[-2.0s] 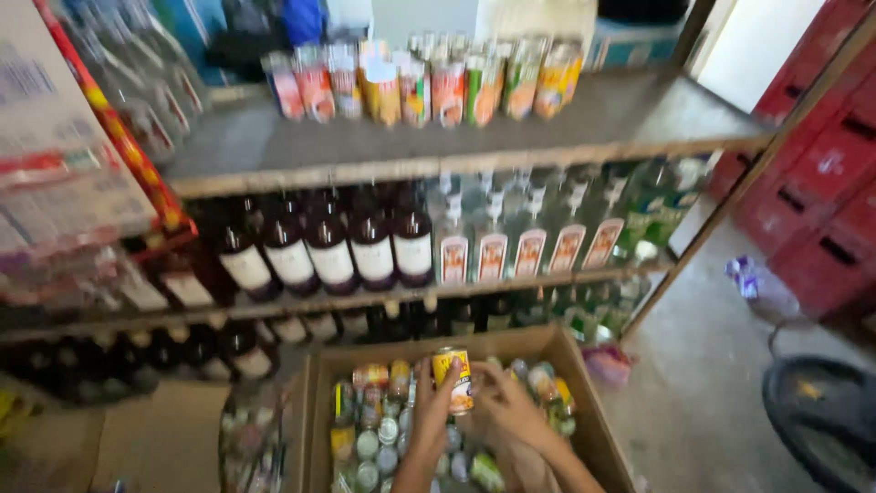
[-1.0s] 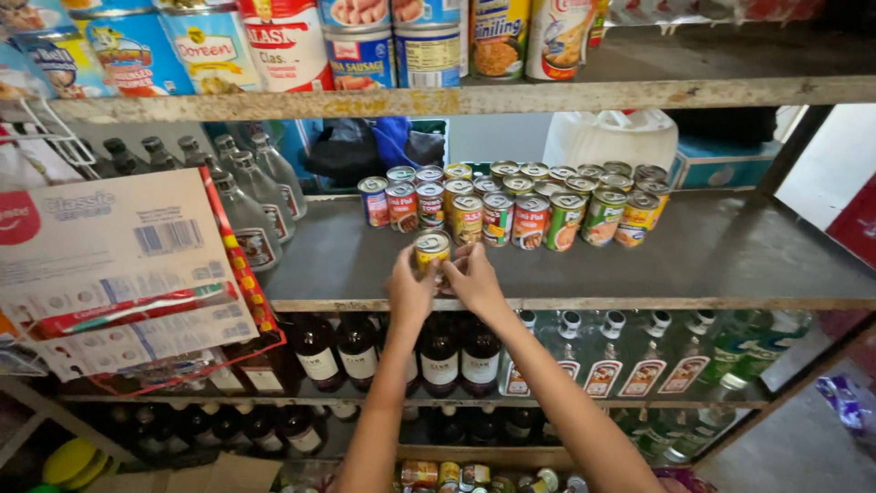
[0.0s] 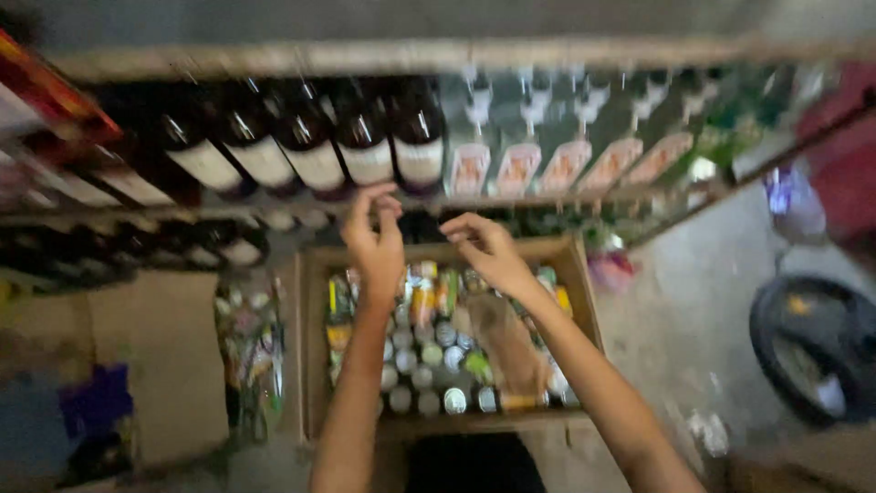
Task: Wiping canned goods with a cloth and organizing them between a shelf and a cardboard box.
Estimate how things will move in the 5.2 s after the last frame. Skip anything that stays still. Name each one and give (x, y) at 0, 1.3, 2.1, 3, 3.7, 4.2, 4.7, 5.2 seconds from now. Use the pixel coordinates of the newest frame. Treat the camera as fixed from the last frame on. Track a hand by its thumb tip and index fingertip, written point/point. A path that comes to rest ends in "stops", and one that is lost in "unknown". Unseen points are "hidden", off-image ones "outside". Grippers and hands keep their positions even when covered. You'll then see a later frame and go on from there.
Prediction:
beige wiping cloth: (504, 342) (499, 323) (463, 334) (451, 339) (475, 319) (466, 345) (450, 357) (463, 359)
lime green labeled can: (478, 364) hidden hidden hidden (448, 303) (440, 324) (436, 304) (455, 306)
left hand: (385, 199)/(391, 189) (485, 342)/(466, 328) (480, 348)/(459, 321) (444, 325)/(448, 311) (447, 310)/(460, 310) (435, 314)/(445, 310) (421, 302)/(439, 302) (432, 308)/(456, 309)
right hand: (454, 234)/(446, 228) (508, 321)/(508, 299) (475, 373)/(468, 318) (454, 360)/(466, 304) (478, 321)/(483, 295) (460, 347)/(466, 310) (453, 350)/(463, 314) (459, 379)/(482, 316)

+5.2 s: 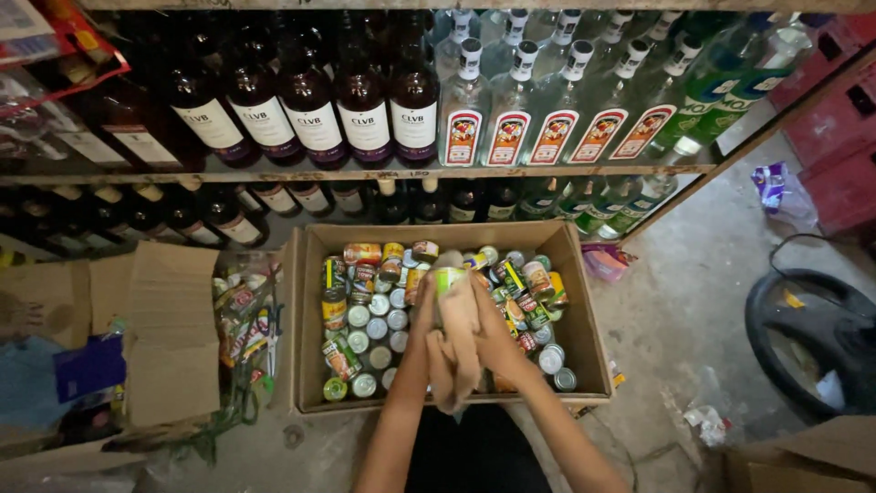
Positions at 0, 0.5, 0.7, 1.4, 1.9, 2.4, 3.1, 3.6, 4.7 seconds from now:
beige wiping cloth: (456, 340) (445, 328) (457, 315) (485, 267) (456, 281) hidden hidden hidden (499, 286)
lime green labeled can: (448, 288) (449, 292) (449, 293) (451, 300) (458, 320) (462, 311) (416, 3) outside outside
left hand: (423, 275)/(447, 279) (417, 287)/(447, 287) (428, 288)/(446, 284) (443, 299)/(433, 263) (437, 285)/(456, 281) (463, 335)/(462, 299) (434, 36)/outside outside (396, 52)/(415, 56)
right hand: (448, 334)/(470, 273) (444, 317)/(458, 277) (455, 305)/(458, 285) (482, 287)/(477, 267) (472, 287)/(465, 276) (499, 272)/(498, 287) (431, 65)/outside outside (404, 93)/(394, 83)

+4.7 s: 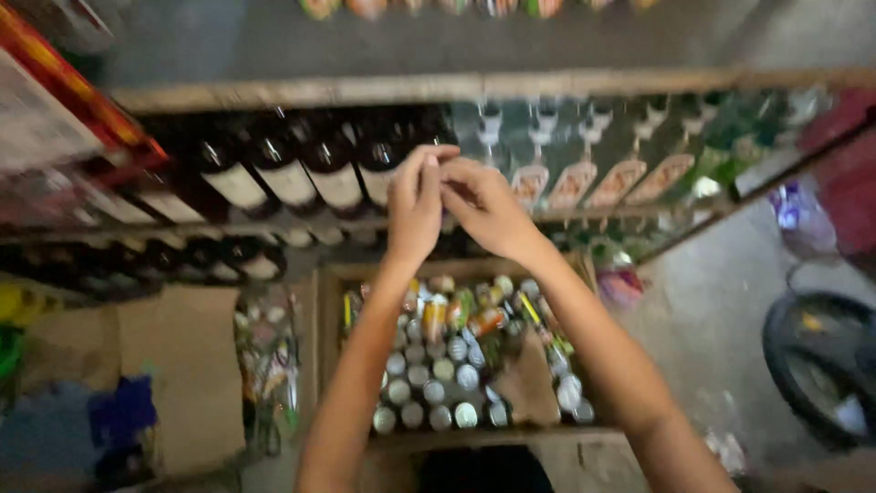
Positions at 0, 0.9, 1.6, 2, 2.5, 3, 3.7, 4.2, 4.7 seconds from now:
beige wiping cloth: (528, 382) (561, 401) (525, 386) (529, 405) (531, 401) (521, 375) (487, 427) (522, 365) (492, 389)
yellow-orange labeled can: hidden hidden (498, 388) (497, 400) (493, 396) (485, 369) (467, 357) (471, 382) (470, 371)
left hand: (434, 159)/(452, 158) (545, 423)/(538, 399) (511, 406)/(492, 356) (520, 410)/(505, 371) (519, 389)/(494, 350) (509, 375)/(484, 343) (447, 334)/(478, 330) (446, 341)/(465, 335) (433, 326)/(475, 316)
right hand: (441, 193)/(431, 182) (558, 386)/(581, 371) (521, 379)/(518, 358) (515, 409)/(501, 373) (512, 402)/(502, 357) (512, 350)/(512, 324) (479, 361)/(486, 336) (555, 309)/(554, 296) (468, 416)/(450, 386)

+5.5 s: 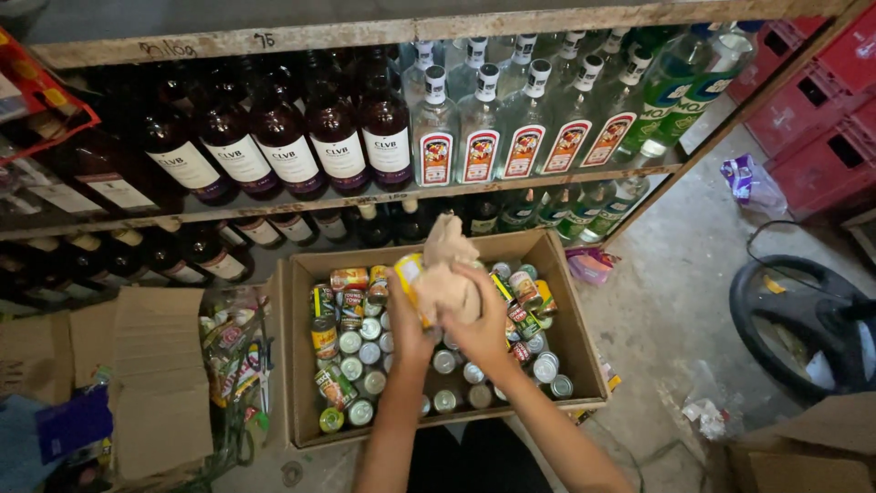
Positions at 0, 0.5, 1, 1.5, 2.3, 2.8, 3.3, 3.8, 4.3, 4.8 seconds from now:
beige wiping cloth: (448, 274) (446, 278) (425, 278) (422, 279) (419, 279) (413, 292) (443, 268) (442, 258) (465, 276) (436, 303)
yellow-orange labeled can: (415, 285) (413, 277) (398, 269) (394, 272) hidden hidden hidden (450, 317) (443, 307) (434, 338)
left hand: (388, 275)/(420, 267) (401, 265)/(419, 263) (379, 262)/(414, 251) (398, 274)/(413, 264) (393, 280)/(417, 262) (401, 290)/(413, 269) (423, 281)/(444, 279) (429, 286)/(456, 288) (436, 297)/(431, 276) (453, 344)/(432, 304)
right hand: (438, 308)/(456, 267) (433, 315)/(433, 288) (418, 323)/(430, 264) (415, 322)/(425, 272) (420, 319)/(430, 271) (430, 331)/(425, 281) (441, 311)/(447, 255) (433, 279)/(439, 261) (485, 290)/(480, 276) (437, 306)/(439, 292)

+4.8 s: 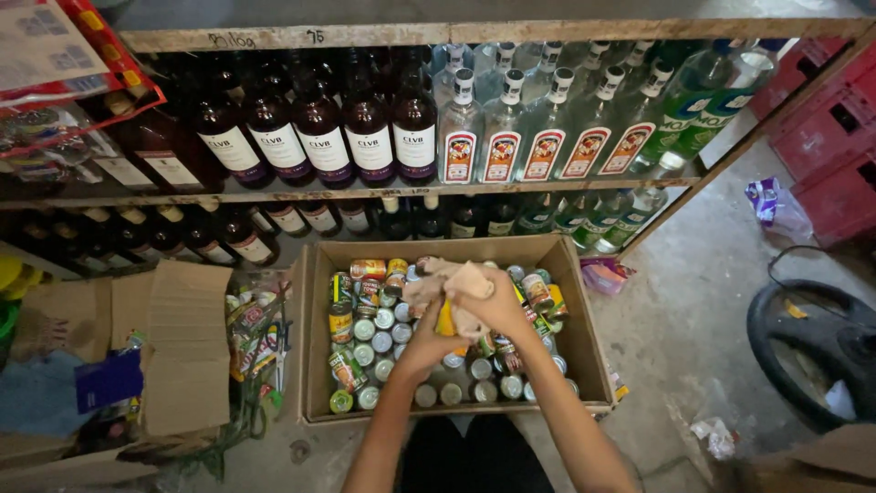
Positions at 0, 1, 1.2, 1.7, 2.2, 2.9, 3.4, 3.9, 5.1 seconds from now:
beige wiping cloth: (453, 290) (512, 370) (512, 370) (512, 370) (512, 370) (512, 370) (506, 378) (545, 303) (471, 278)
yellow-orange labeled can: (449, 323) (464, 185) (579, 25) outside outside hidden hidden hidden hidden
dark red labeled can: hidden hidden hidden hidden hidden hidden hidden (516, 332) (470, 314)
left hand: (467, 330)/(449, 292) (470, 194)/(450, 172) (583, 46)/outside outside outside (554, 158)/(560, 138) (501, 336)/(491, 340) (536, 341)/(505, 314) (494, 321)/(468, 287)
right hand: (454, 291)/(457, 278) (475, 221)/(485, 176) (567, 80)/(612, 15) outside outside (568, 165)/(563, 137) (511, 400)/(507, 377) (557, 326)/(569, 301) (464, 305)/(477, 268)

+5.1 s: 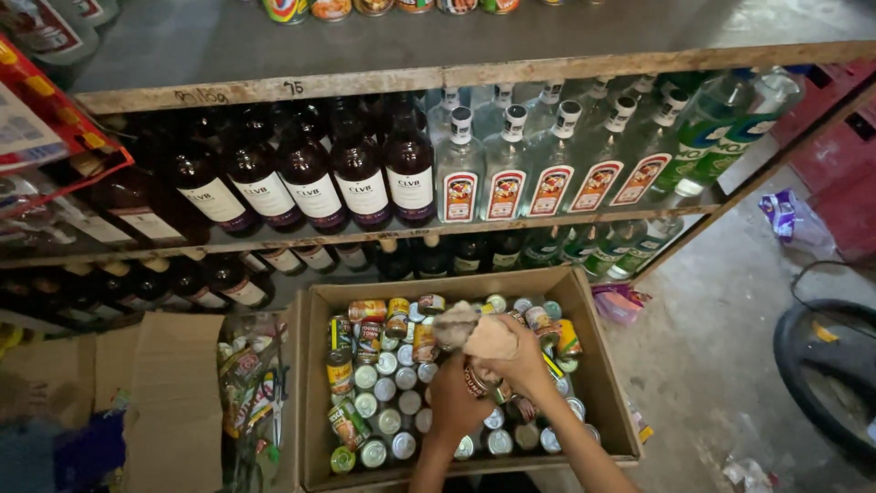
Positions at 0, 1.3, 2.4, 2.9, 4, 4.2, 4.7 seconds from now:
beige wiping cloth: (478, 334) (474, 329) (478, 335) (490, 308) (470, 338) (456, 343) (451, 354)
dark red labeled can: (479, 378) hidden (455, 337) (472, 349) (447, 352) hidden hidden
left hand: (506, 385)/(475, 348) (451, 334)/(423, 315) (445, 343)/(447, 327) (462, 332)/(465, 321) (419, 333)/(429, 328) (416, 328)/(432, 317) (433, 342)/(444, 323)
right hand: (472, 367)/(484, 325) (456, 380)/(462, 340) (488, 330)/(483, 310) (492, 313)/(492, 288) (478, 370)/(479, 323) (459, 361)/(472, 322) (454, 378)/(466, 333)

